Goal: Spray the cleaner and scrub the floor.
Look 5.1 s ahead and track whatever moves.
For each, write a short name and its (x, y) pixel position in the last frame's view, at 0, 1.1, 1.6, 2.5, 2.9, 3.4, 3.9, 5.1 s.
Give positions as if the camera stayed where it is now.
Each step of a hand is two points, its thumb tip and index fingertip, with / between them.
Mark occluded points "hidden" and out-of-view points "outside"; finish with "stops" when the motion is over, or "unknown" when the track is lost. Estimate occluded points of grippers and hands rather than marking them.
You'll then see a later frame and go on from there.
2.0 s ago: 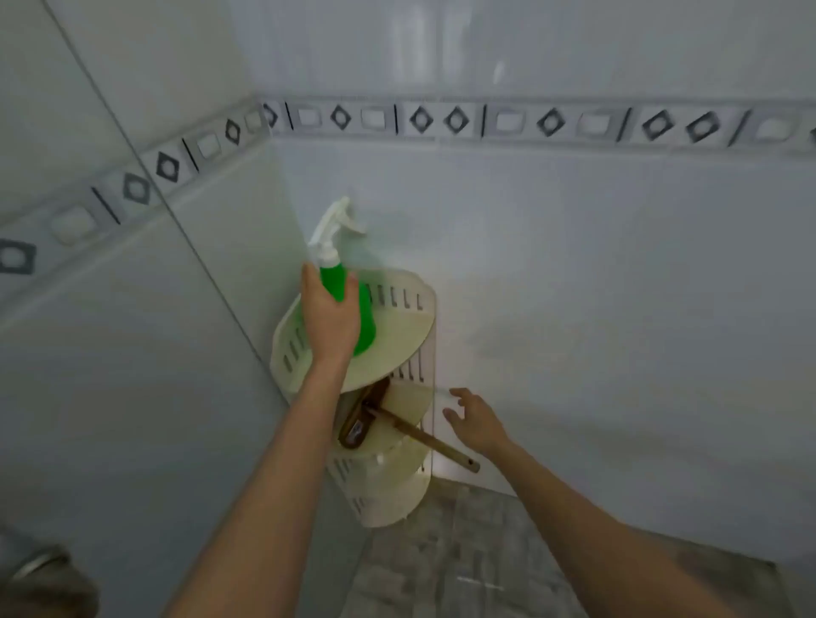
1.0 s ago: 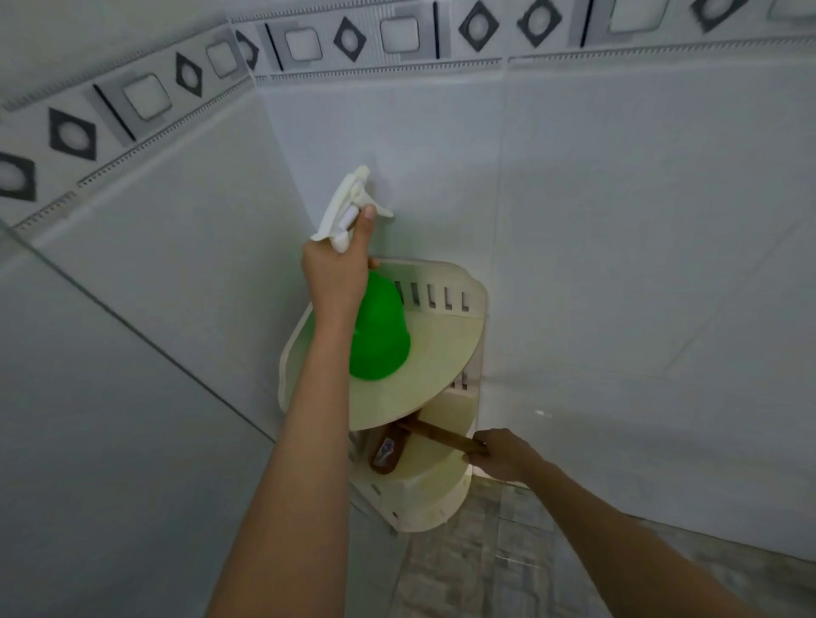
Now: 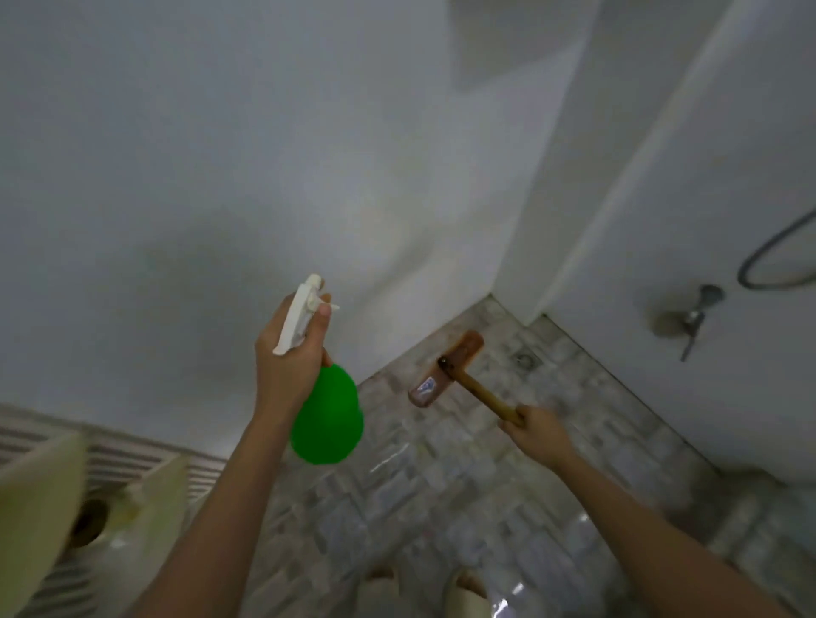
green spray bottle with white trigger: (320, 389) (449, 445) (455, 447) (499, 453) (519, 468) (527, 466) (543, 452) (503, 410)
wooden scrub brush with yellow bristles: (455, 373) (564, 447) (559, 469) (591, 502) (618, 515) (633, 505) (664, 469) (585, 414)
left hand: (323, 304)/(320, 283) (509, 443)/(486, 443) (515, 450)/(492, 449) (558, 451)/(548, 455) (581, 472)/(570, 476) (589, 466)/(576, 470) (598, 436)/(592, 445) (549, 387)/(538, 394)
right hand: (499, 422)/(511, 432) (582, 464)/(588, 454) (574, 490)/(569, 468) (601, 520)/(604, 509) (626, 539)/(628, 521) (643, 523)/(647, 521) (675, 490)/(675, 479) (600, 421)/(600, 413)

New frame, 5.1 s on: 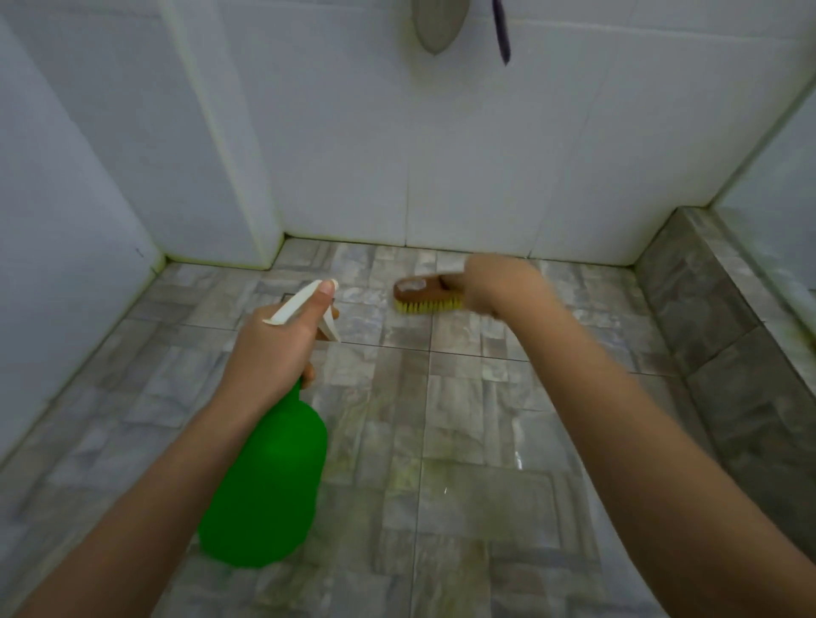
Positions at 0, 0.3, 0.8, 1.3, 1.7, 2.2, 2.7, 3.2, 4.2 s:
green spray bottle with white trigger: (281, 433) (224, 473) (159, 479) (130, 472) (98, 484) (60, 505) outside outside hidden
wooden scrub brush with yellow bristles: (447, 285) (400, 280) (305, 291) (297, 314) (291, 274) (243, 283) (135, 335) (61, 395) outside
left hand: (327, 277)/(330, 325) (266, 307)/(280, 349) (176, 306)/(206, 337) (128, 303)/(173, 336) (101, 312)/(146, 336) (56, 329)/(101, 351) outside/(9, 376) outside unknown
right hand: (477, 291)/(467, 284) (425, 299)/(406, 278) (334, 302)/(326, 293) (319, 339)/(305, 314) (305, 304)/(304, 285) (293, 313)/(240, 271) (182, 323)/(171, 320) (144, 401)/(53, 382) outside

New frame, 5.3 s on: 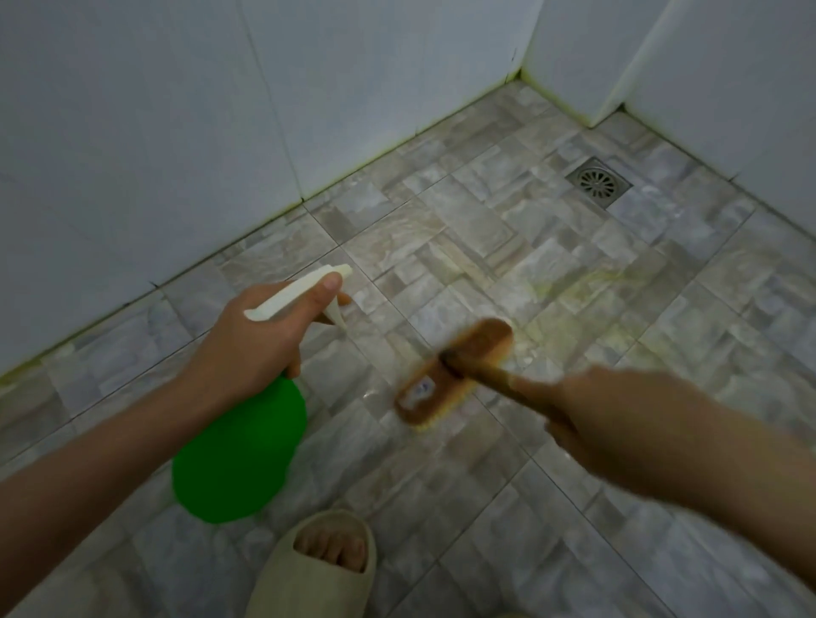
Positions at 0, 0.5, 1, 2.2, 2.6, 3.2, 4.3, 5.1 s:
green spray bottle with white trigger: (258, 410) (323, 379) (420, 316) (483, 316) (506, 345) (568, 395) (586, 419) (636, 445)
wooden scrub brush with yellow bristles: (464, 366) (535, 334) (609, 237) (684, 283) (711, 406) (774, 443) (805, 506) outside
left hand: (332, 270)/(351, 298) (411, 253)/(416, 278) (509, 204)/(509, 235) (581, 220)/(580, 248) (627, 254)/(616, 283) (706, 324)/(696, 352) (734, 350)/(724, 384) (807, 402)/(773, 429)
right hand: (538, 403)/(467, 371) (593, 394)/(556, 322) (639, 304)/(615, 257) (723, 347)/(692, 283) (765, 491)/(734, 408) outside/(808, 486) outside outside

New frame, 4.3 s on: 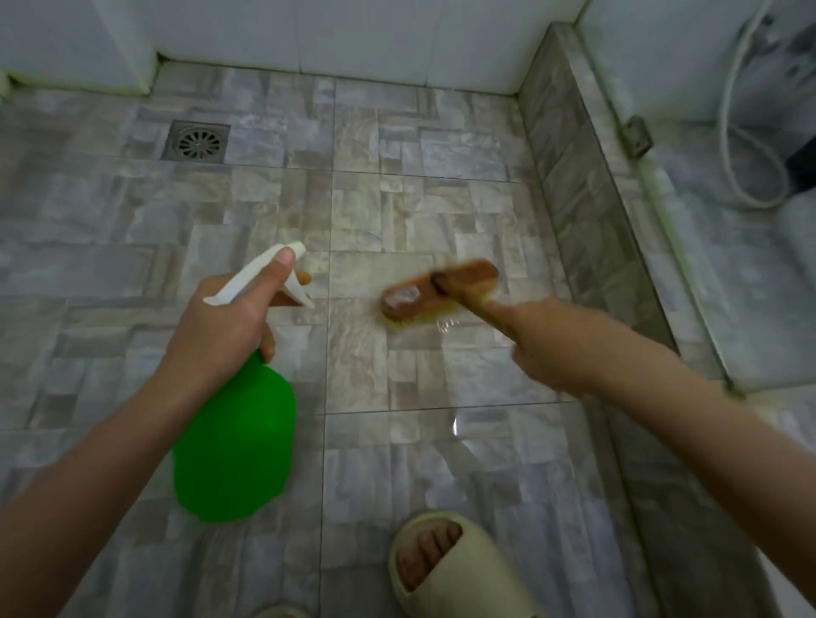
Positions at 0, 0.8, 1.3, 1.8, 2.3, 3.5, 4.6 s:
green spray bottle with white trigger: (243, 394) (313, 364) (305, 337) (275, 380) (168, 440) outside outside
wooden scrub brush with yellow bristles: (450, 289) (528, 283) (496, 186) (459, 289) (401, 393) outside outside
left hand: (291, 241)/(315, 269) (371, 233)/(387, 263) (353, 206)/(374, 229) (329, 242)/(348, 269) (213, 268)/(245, 284) outside outside
right hand: (522, 336)/(459, 278) (577, 321)/(546, 272) (543, 236)/(511, 207) (566, 321)/(495, 289) (513, 369)/(421, 369) outside (15, 362)/outside

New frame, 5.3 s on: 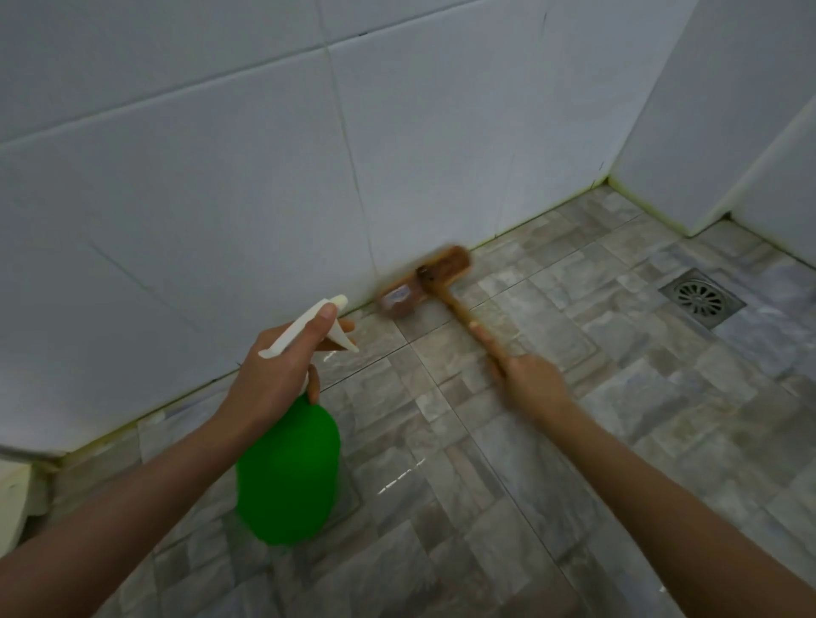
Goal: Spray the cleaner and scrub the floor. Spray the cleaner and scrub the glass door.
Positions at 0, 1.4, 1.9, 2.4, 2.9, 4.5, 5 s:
green spray bottle with white trigger: (292, 429) (431, 434) (525, 439) (560, 414) (738, 361) hidden hidden
wooden scrub brush with yellow bristles: (433, 285) (626, 394) (784, 386) (745, 326) outside hidden hidden
left hand: (330, 306)/(353, 317) (500, 321)/(518, 337) (619, 332)/(633, 359) (647, 306)/(655, 335) (781, 212)/(793, 234) unknown
right hand: (492, 359)/(484, 316) (674, 483)/(651, 416) outside/(789, 395) (791, 355)/(772, 339) outside unknown

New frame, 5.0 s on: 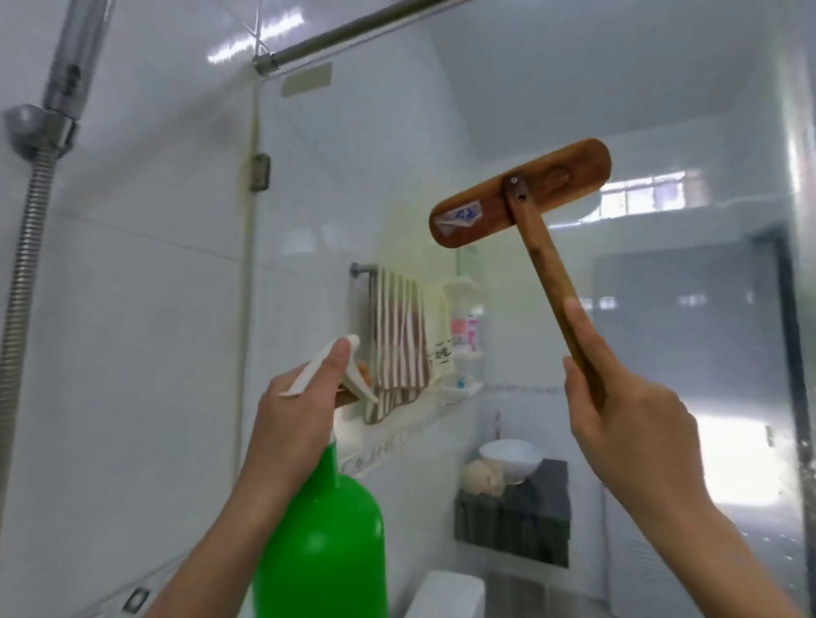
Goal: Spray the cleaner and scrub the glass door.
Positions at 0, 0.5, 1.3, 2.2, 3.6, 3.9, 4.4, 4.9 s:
green spray bottle with white trigger: (320, 510) (323, 478) (279, 475) (183, 477) (232, 470) (257, 473) (288, 478) (271, 534)
wooden scrub brush with yellow bristles: (524, 210) (547, 190) (461, 256) (372, 191) (462, 241) (528, 121) (605, 217) (510, 434)
left hand: (352, 337)/(377, 363) (320, 302)/(366, 338) (268, 300)/(316, 321) (180, 297)/(233, 313) (234, 285)/(282, 304) (271, 287)/(319, 314) (294, 284)/(341, 308) (286, 342)/(329, 362)
right hand: (559, 371)/(574, 296) (580, 342)/(597, 266) (463, 388)/(485, 309) (399, 305)/(400, 239) (465, 375)/(483, 339) (551, 244)/(561, 185) (601, 378)/(622, 316) (485, 607)/(519, 544)

